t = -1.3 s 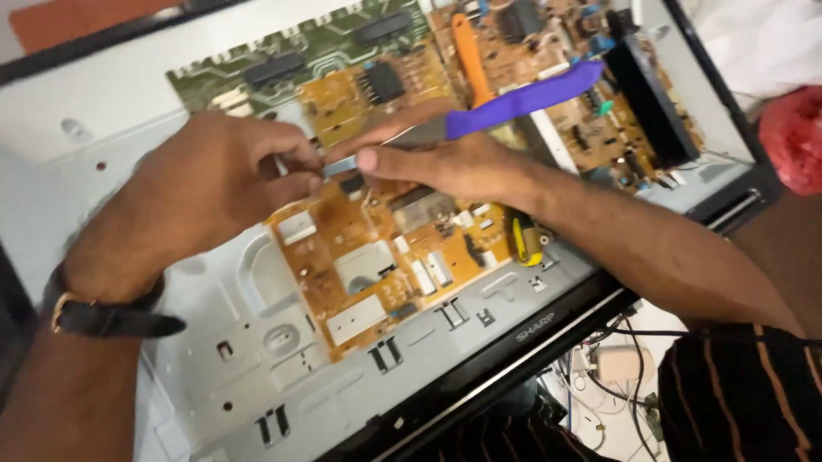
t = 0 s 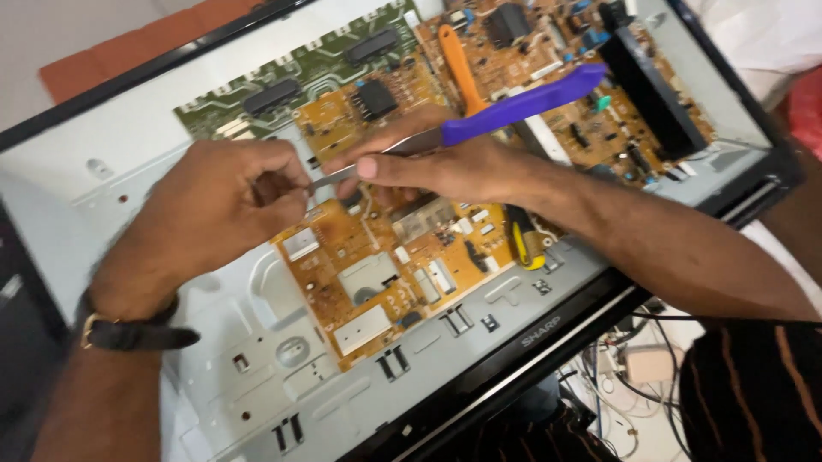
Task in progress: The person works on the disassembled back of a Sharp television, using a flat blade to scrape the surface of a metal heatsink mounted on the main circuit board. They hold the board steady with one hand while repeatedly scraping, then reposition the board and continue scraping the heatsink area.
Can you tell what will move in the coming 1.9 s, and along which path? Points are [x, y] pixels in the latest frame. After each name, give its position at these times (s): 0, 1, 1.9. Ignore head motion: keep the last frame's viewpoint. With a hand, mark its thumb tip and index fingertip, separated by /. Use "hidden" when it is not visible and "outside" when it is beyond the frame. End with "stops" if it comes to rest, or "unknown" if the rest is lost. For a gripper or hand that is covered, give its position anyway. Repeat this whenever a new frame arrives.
knife with purple handle: [456, 131] [453, 122] [476, 109]
left hand: [301, 211]/[302, 209] [312, 200]/[316, 160] [338, 212]/[324, 183]
right hand: [367, 178]/[333, 166] [393, 170]/[366, 143] [429, 138]/[415, 133]

